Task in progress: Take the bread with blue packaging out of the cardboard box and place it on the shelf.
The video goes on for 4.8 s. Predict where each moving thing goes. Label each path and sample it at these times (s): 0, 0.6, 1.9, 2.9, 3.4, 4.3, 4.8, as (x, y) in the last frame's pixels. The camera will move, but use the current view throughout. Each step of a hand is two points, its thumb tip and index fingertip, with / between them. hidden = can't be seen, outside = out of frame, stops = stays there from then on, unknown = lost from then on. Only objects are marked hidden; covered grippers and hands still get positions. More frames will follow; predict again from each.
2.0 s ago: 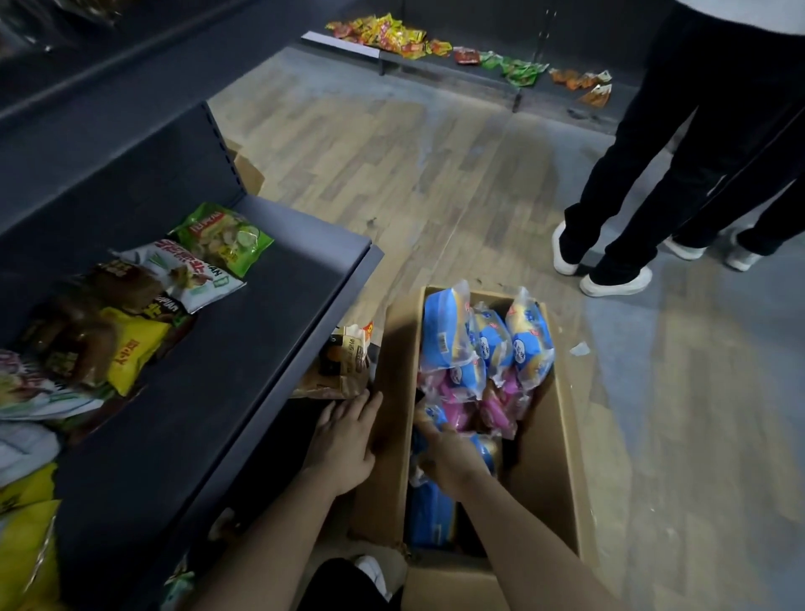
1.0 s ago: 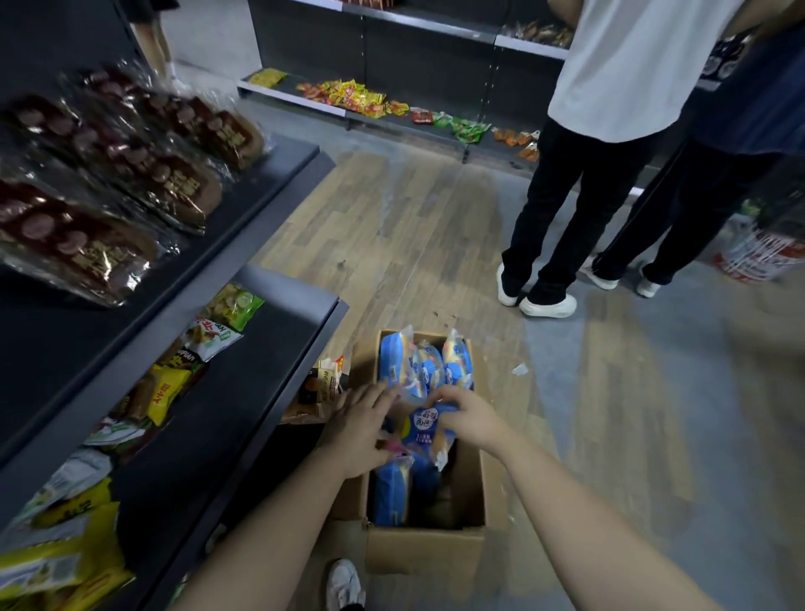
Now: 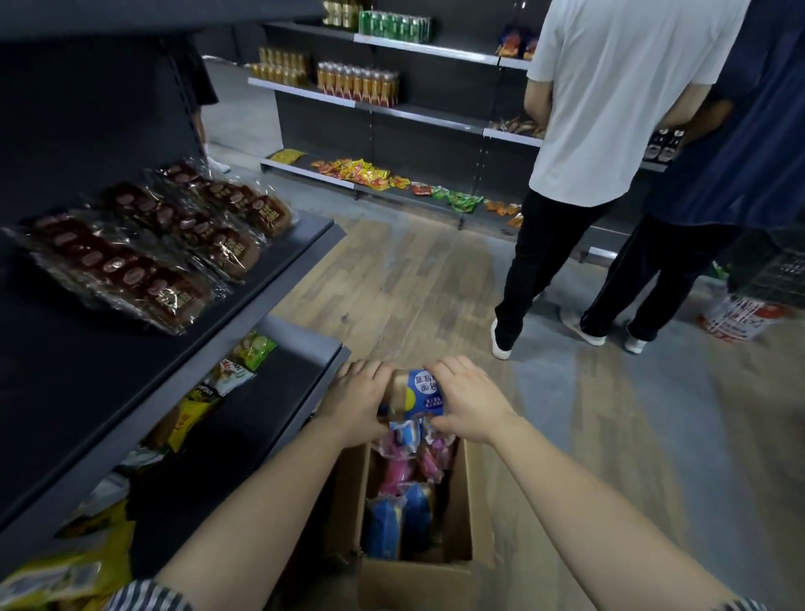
blue-wrapped bread pack: (410, 393) (267, 428) hidden hidden hidden hidden hidden
left hand: (396, 422)/(395, 367) (249, 461)/(232, 384) unknown
right hand: (429, 419)/(425, 366) (313, 439)/(294, 361) unknown

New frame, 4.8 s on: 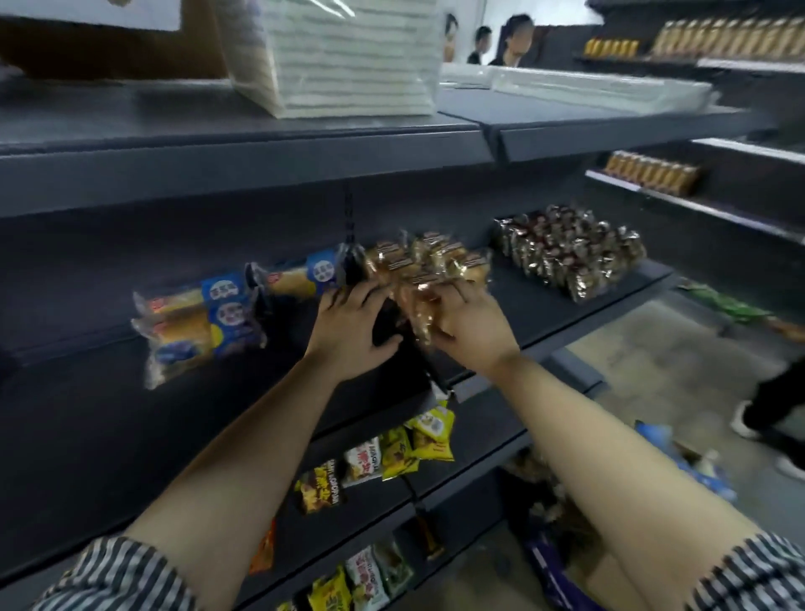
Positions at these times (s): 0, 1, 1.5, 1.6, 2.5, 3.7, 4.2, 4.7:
blue-wrapped bread pack: hidden (651, 449) (651, 449) (651, 449) (651, 449) (649, 445) (665, 438) (729, 427)
left hand: (400, 338)/(387, 286) (750, 482)/(733, 438) (764, 483)/(757, 433) (763, 479)/(749, 430) (706, 442)/(694, 406) (643, 449)/(637, 422) (645, 438)/(637, 405) (700, 412)/(737, 382)
right hand: (433, 339)/(435, 297) outside outside outside (767, 471)/(772, 456) (645, 445)/(664, 438) (670, 444)/(687, 428) (745, 429)/(762, 404)

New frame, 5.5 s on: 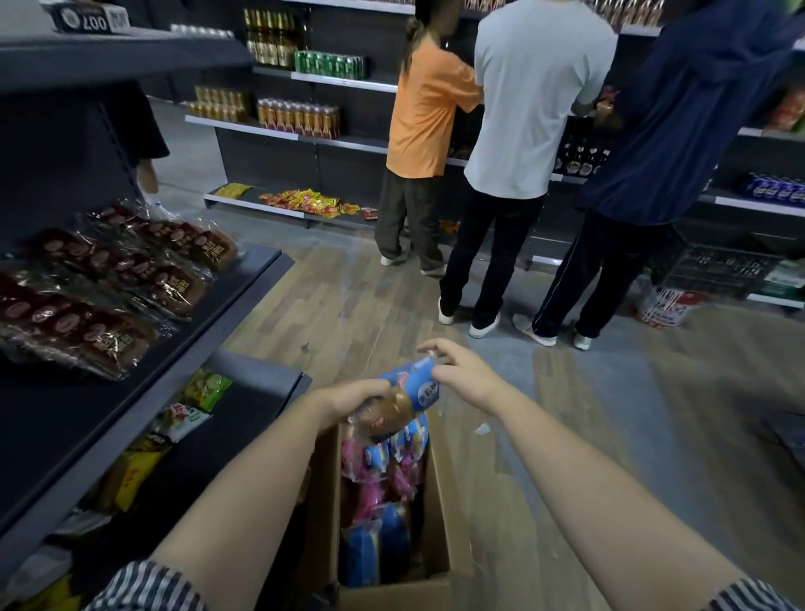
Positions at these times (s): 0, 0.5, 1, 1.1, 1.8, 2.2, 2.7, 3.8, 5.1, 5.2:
blue-wrapped bread pack: (398, 398) (408, 391) (416, 357) (416, 357) (395, 345) (347, 365) (48, 484) outside outside outside
left hand: (395, 399)/(387, 409) (396, 367)/(390, 386) (396, 384)/(395, 331) (393, 382)/(394, 335) (370, 373)/(370, 319) (322, 414)/(311, 347) outside unknown
right hand: (432, 373)/(417, 353) (435, 380)/(438, 378) (441, 351)/(453, 339) (437, 365)/(452, 315) (422, 366)/(418, 310) (381, 390)/(370, 328) (69, 540)/(33, 432) outside outside outside

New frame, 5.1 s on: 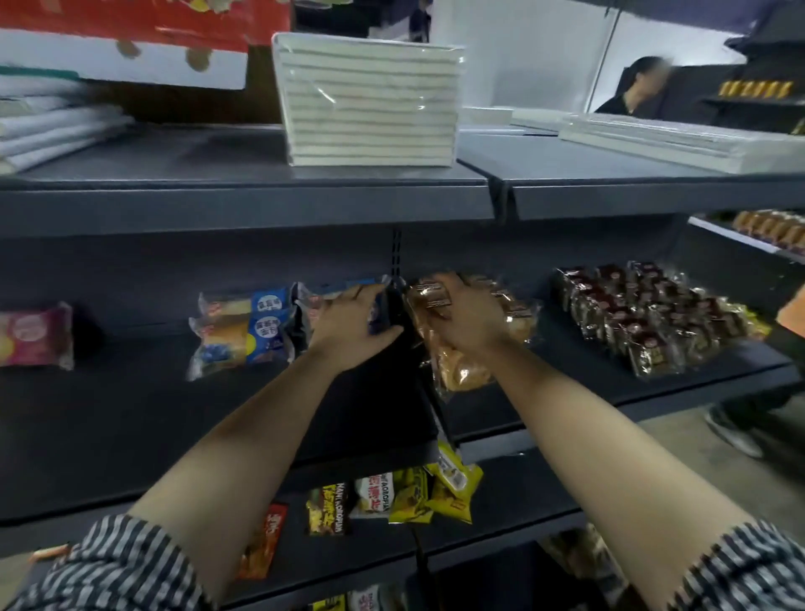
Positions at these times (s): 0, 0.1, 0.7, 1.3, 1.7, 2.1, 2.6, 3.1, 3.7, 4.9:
left hand: (401, 328)/(381, 284) (433, 329)/(413, 284) (738, 444)/(721, 378) outside outside outside outside outside/(801, 602) outside/(800, 594) outside
right hand: (427, 315)/(435, 276) (459, 322)/(467, 282) outside outside outside outside outside outside outside outside

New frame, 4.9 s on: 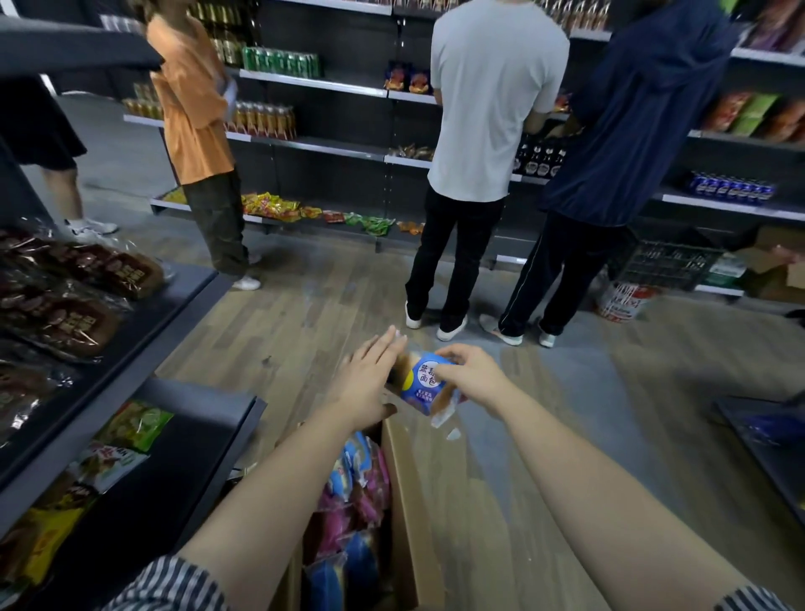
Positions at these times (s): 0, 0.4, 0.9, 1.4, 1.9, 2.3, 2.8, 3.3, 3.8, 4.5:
blue-wrapped bread pack: (421, 382) (407, 376) (387, 367) (360, 388) (215, 481) outside hidden hidden hidden hidden
left hand: (394, 408)/(401, 336) (373, 399)/(382, 359) (364, 392)/(365, 349) (334, 420)/(333, 364) (163, 584)/(144, 494) outside unknown
right hand: (437, 374)/(432, 362) (431, 373)/(432, 341) (408, 393)/(406, 333) (392, 418)/(387, 368) (262, 536)/(238, 455) outside unknown

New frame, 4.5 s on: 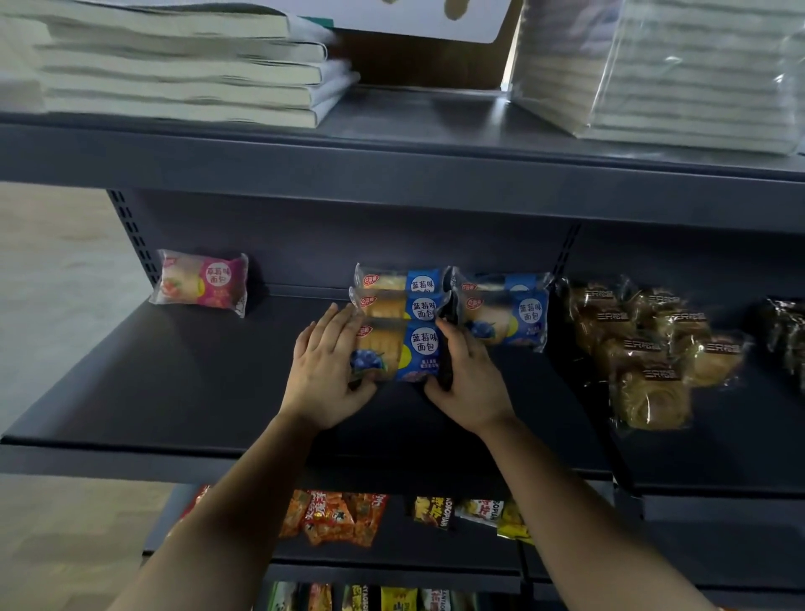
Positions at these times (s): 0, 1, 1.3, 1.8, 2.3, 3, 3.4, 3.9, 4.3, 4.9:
left hand: (379, 377)/(358, 313) (381, 375)/(369, 320) (458, 364)/(445, 312) outside outside outside outside outside outside outside
right hand: (427, 377)/(441, 319) (432, 367)/(458, 320) (507, 390)/(515, 349) outside outside outside outside outside outside outside

